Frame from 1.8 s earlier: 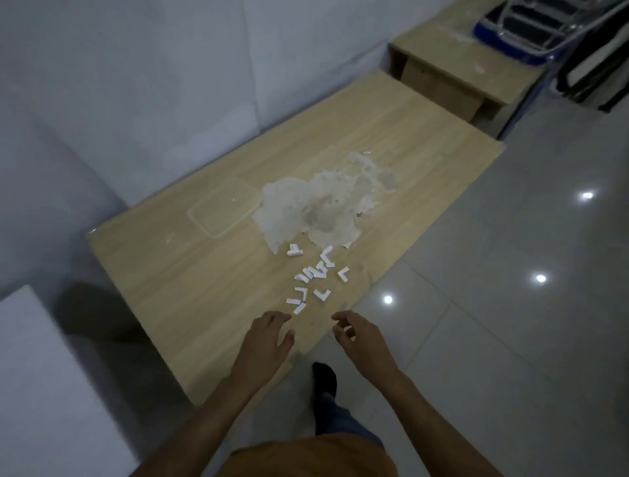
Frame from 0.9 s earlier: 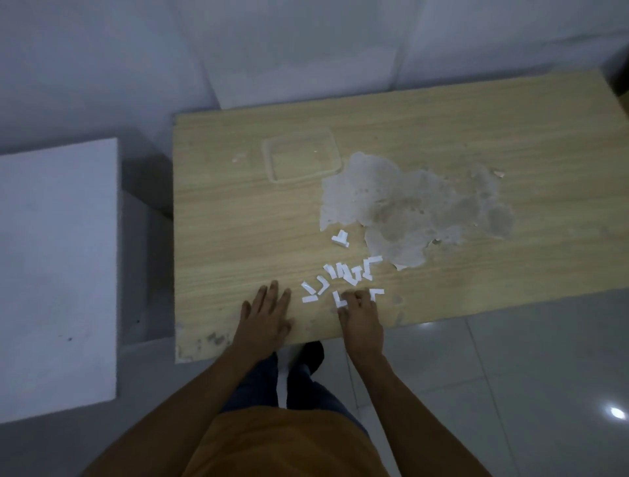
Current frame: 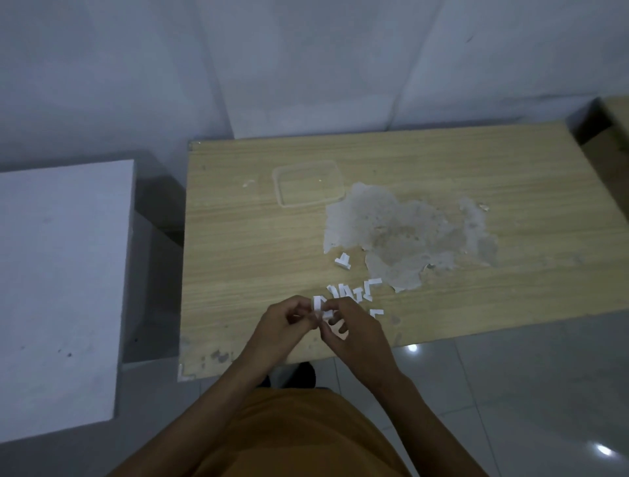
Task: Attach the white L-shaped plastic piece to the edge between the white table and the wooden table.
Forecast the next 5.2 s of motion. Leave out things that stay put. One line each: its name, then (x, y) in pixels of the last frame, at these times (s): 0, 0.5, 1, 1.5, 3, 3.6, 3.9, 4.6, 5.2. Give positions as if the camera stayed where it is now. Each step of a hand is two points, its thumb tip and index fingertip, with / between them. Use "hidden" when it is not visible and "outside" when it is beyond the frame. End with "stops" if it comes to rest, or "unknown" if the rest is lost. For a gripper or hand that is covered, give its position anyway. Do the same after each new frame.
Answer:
white L-shaped plastic corner guard: (318, 304) (319, 314) (321, 321) (311, 323) (316, 279) (335, 255) (325, 258) (300, 307) (317, 291)
left hand: (319, 312)/(324, 312) (318, 318)/(317, 322) (317, 320)/(316, 326) (309, 323)/(310, 333) (315, 278)/(317, 283) (335, 250)/(334, 257) (321, 257)/(322, 267) (296, 305)/(302, 294) (312, 285)/(316, 273)
right hand: (320, 324)/(319, 310) (329, 324)/(331, 312) (333, 331)/(328, 318) (328, 338)/(324, 330) (338, 299)/(325, 283) (347, 262)/(345, 263) (351, 267)/(345, 267) (343, 309)/(339, 302) (320, 303)/(318, 286)

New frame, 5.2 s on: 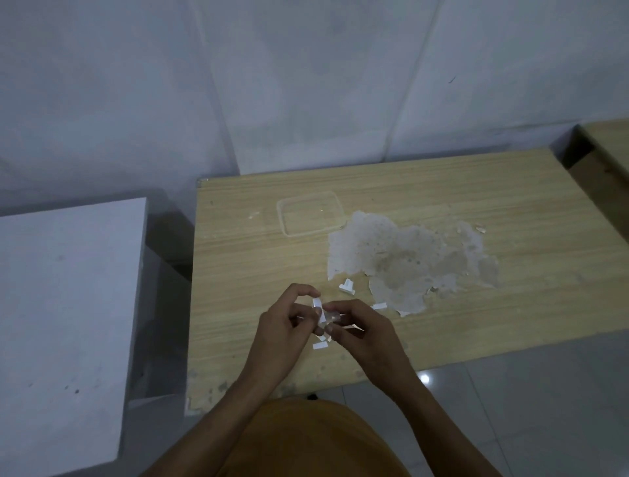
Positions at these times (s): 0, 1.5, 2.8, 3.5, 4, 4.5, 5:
white L-shaped plastic corner guard: (323, 315) (355, 315) (280, 314) (142, 237) (125, 203) (141, 200) (142, 200)
left hand: (318, 309)/(322, 297) (332, 306)/(333, 312) (272, 322)/(276, 316) (129, 242)/(137, 235) (114, 206)/(117, 200) (132, 200)/(132, 200) (134, 198)/(133, 197)
right hand: (327, 327)/(324, 309) (373, 325)/(364, 317) (289, 309)/(276, 314) (150, 244)/(145, 232) (130, 206)/(126, 197) (148, 199)/(149, 198) (148, 199)/(147, 198)

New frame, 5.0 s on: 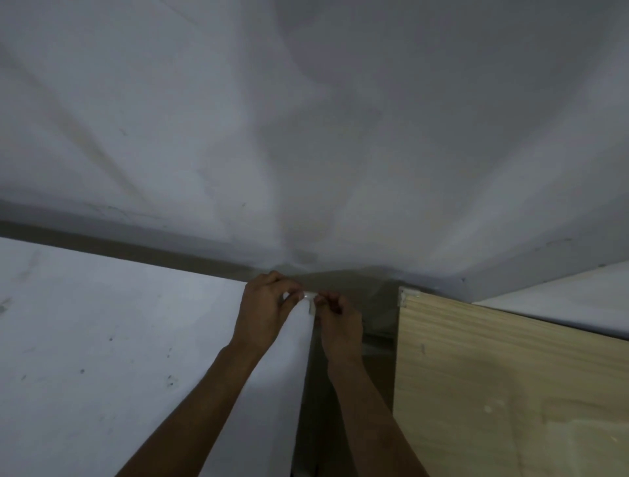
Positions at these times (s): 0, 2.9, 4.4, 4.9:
left hand: (301, 294)/(299, 290) (287, 323)/(296, 300) unknown

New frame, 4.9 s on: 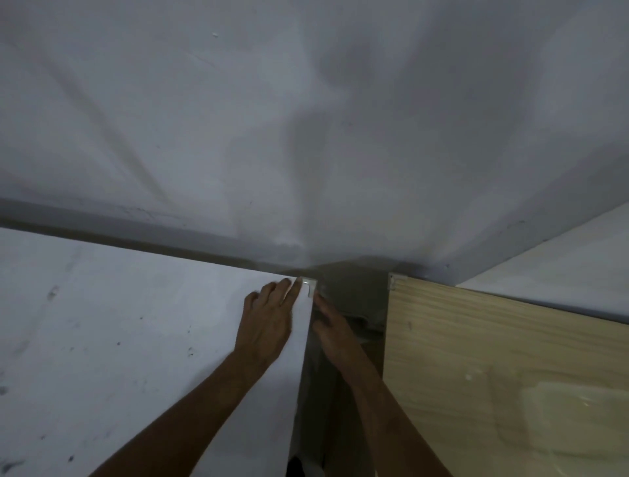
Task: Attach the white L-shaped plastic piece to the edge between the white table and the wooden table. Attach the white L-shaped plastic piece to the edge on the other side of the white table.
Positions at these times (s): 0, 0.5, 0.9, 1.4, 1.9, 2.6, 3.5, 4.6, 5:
right hand: (316, 320)/(314, 291) (315, 329)/(312, 302) (376, 434)/(359, 411) outside outside outside outside unknown

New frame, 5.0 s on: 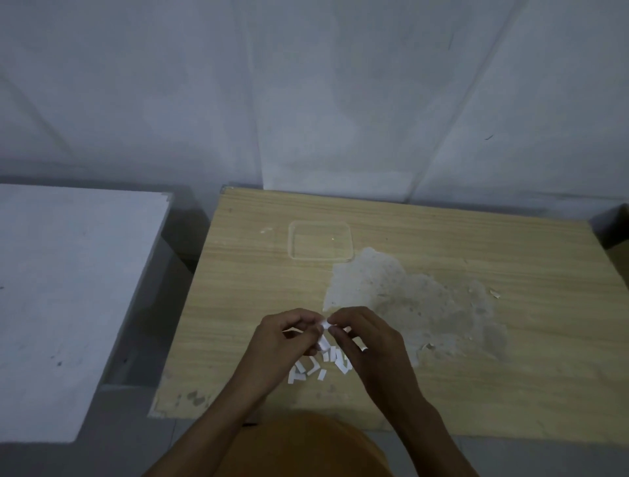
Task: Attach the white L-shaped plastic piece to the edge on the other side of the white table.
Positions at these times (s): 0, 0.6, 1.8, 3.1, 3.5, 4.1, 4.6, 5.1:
white L-shaped plastic corner guard: (325, 326) (341, 337) (352, 314) (357, 294) (356, 292) (355, 289) (352, 290) (344, 290)
left hand: (319, 325)/(328, 323) (333, 337)/(348, 334) (350, 315)/(355, 304) (357, 295)/(355, 285) (357, 295)/(359, 284) (355, 292)/(368, 286) (352, 295)/(364, 290) (343, 290)/(357, 278)
right hand: (334, 327)/(329, 323) (351, 343)/(349, 344) (354, 329)/(353, 301) (369, 302)/(370, 280) (373, 295)/(378, 280) (378, 286)/(373, 271) (369, 295)/(365, 292) (356, 304)/(359, 300)

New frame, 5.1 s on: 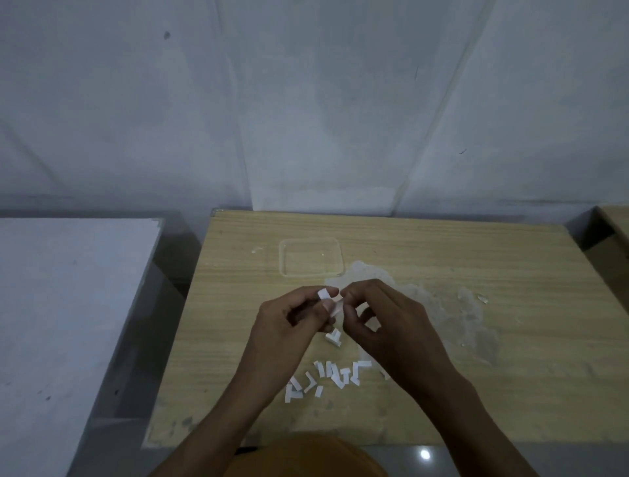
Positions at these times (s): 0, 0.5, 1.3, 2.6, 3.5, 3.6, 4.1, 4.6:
white L-shaped plastic corner guard: (330, 301) (329, 306) (317, 299) (320, 337) (318, 333) (318, 333) (323, 328) (322, 326)
left hand: (329, 300)/(341, 288) (326, 307)/(338, 303) (318, 294)/(326, 293) (316, 340)/(318, 331) (310, 324)/(309, 322) (311, 325)/(313, 321) (322, 332)/(321, 321) (317, 332)/(320, 329)
right hand: (343, 314)/(345, 310) (342, 323)/(340, 316) (345, 313)/(343, 307) (333, 341)/(326, 330) (331, 328)/(327, 316) (330, 329)/(329, 314) (328, 326)/(332, 314) (331, 325)/(334, 318)

